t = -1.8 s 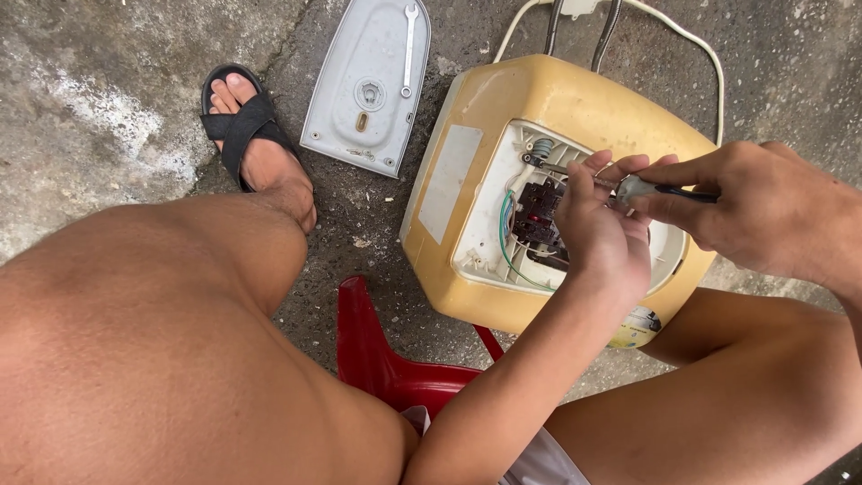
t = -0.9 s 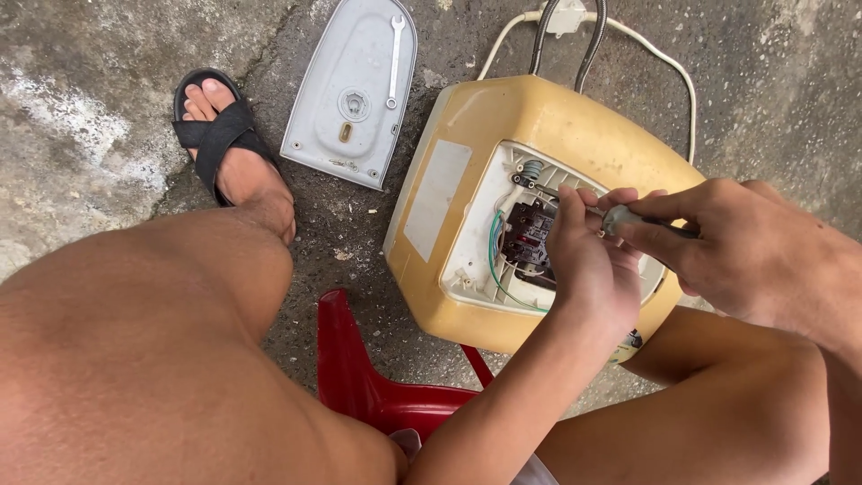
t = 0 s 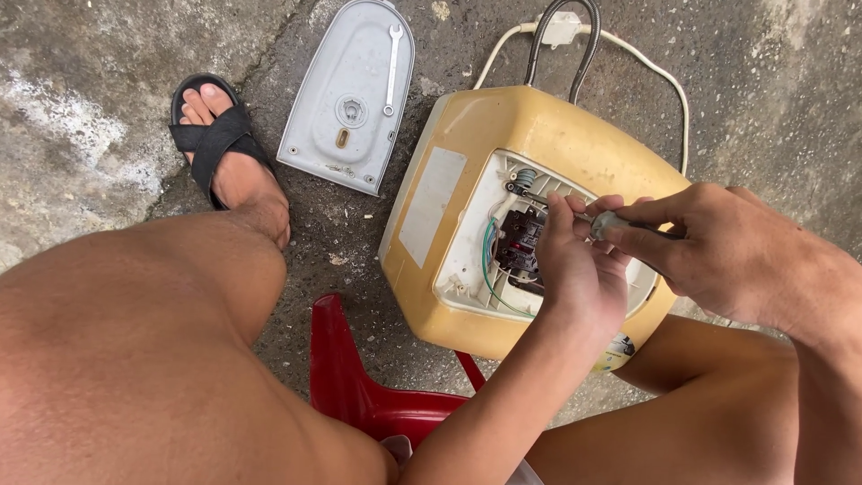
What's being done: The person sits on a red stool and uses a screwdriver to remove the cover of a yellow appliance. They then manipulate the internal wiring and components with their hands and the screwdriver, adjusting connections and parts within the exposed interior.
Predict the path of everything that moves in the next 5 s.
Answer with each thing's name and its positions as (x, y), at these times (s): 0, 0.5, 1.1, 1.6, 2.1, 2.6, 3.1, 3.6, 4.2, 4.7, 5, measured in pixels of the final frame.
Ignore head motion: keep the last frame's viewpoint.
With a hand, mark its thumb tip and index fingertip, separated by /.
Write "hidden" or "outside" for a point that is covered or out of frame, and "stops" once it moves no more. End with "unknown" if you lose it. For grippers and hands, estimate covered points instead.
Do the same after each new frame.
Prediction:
black and grey screwdriver: (607, 225) (589, 219) (589, 244) (597, 229) (600, 222) (660, 234) (710, 191) (715, 224) (707, 224) (684, 245) (683, 249)
left hand: (549, 195)/(581, 207) (539, 196)/(565, 208) (542, 201)/(563, 221) (544, 210)/(578, 194) (562, 185)/(581, 197) (548, 207)/(558, 231) (648, 202)/(619, 158) (674, 236)/(642, 229) (647, 233)/(615, 225) (618, 250)/(636, 228) (625, 246)/(643, 220)
right hand: (615, 234)/(603, 253) (593, 227)/(617, 265) (609, 284)/(604, 238) (570, 214)/(612, 214) (594, 238)/(633, 181) (723, 214)/(727, 248) (759, 219)/(758, 169) (764, 256)/(788, 168) (745, 286)/(765, 255) (749, 272)/(771, 271) (738, 274)/(774, 268)

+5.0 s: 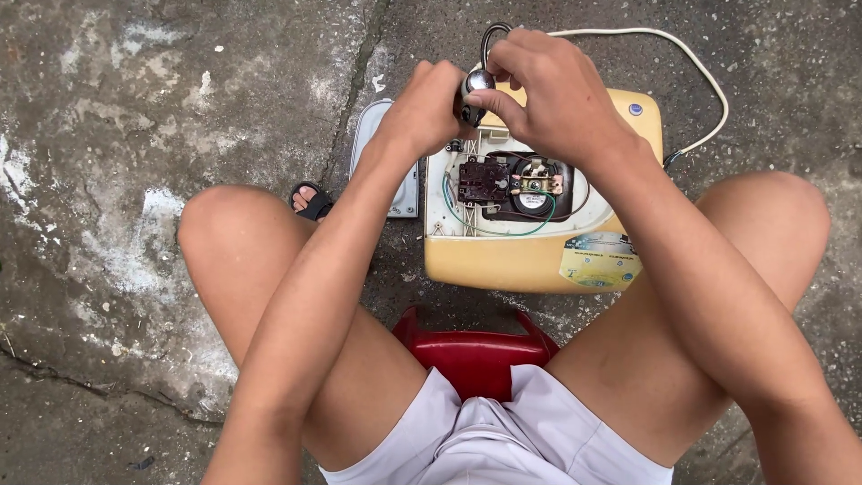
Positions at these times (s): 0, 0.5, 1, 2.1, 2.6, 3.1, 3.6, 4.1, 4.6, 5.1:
black and grey screwdriver: (473, 108) (470, 109) (469, 113) hidden (476, 117) (481, 102) (481, 105) (492, 104) (481, 116) (470, 113)
left hand: (471, 132)/(465, 109) (485, 141)/(458, 119) (484, 149)/(471, 111) unknown
right hand: (466, 96)/(503, 83) (475, 101)/(478, 74) (464, 115)/(458, 87) unknown

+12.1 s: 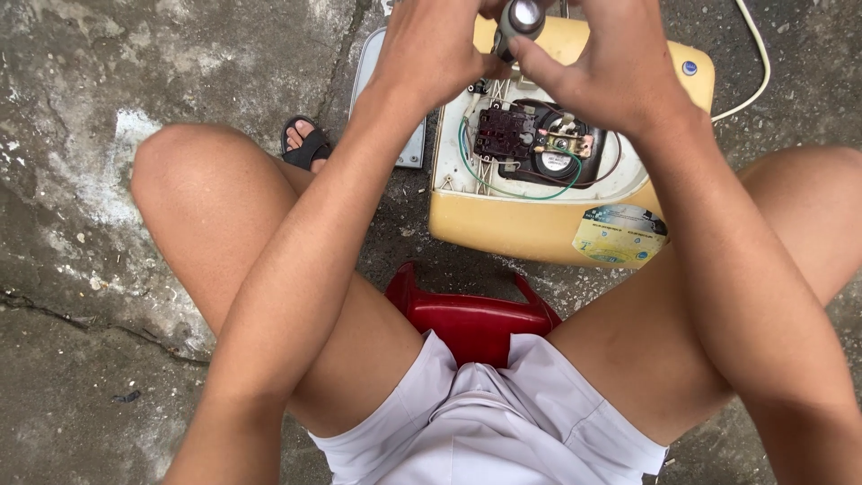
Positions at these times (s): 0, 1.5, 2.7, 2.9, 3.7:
black and grey screwdriver: (513, 36) (518, 21) (516, 19) (511, 17) (499, 27)
left hand: (511, 72)/(508, 17) (507, 59)/outside (517, 76)/(493, 24) (518, 73)/(482, 17) (508, 87)/(500, 21)
right hand: (515, 42)/(531, 17) (519, 12)/outside (491, 21)/outside (504, 21)/outside (513, 23)/outside

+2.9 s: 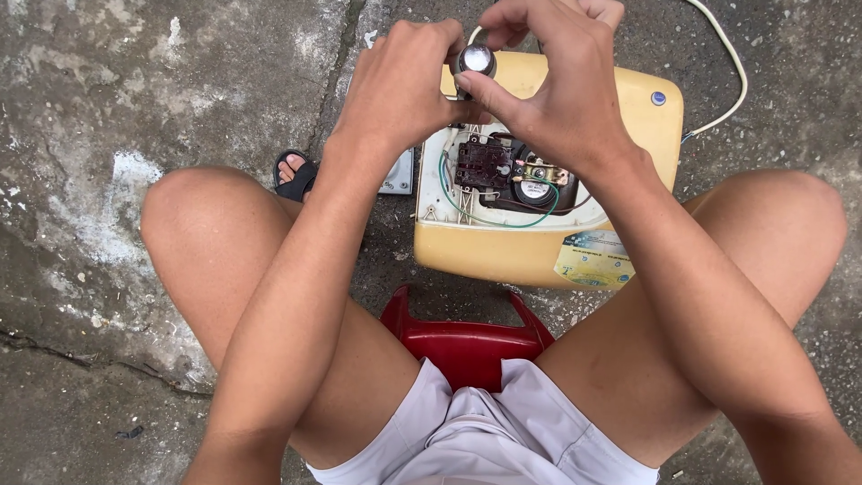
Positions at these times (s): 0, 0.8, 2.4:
left hand: (486, 118)/(448, 69) (478, 130)/(466, 70) (490, 123)/(483, 60)
right hand: (465, 79)/(485, 26) (475, 79)/(448, 45) (486, 71)/(509, 66)

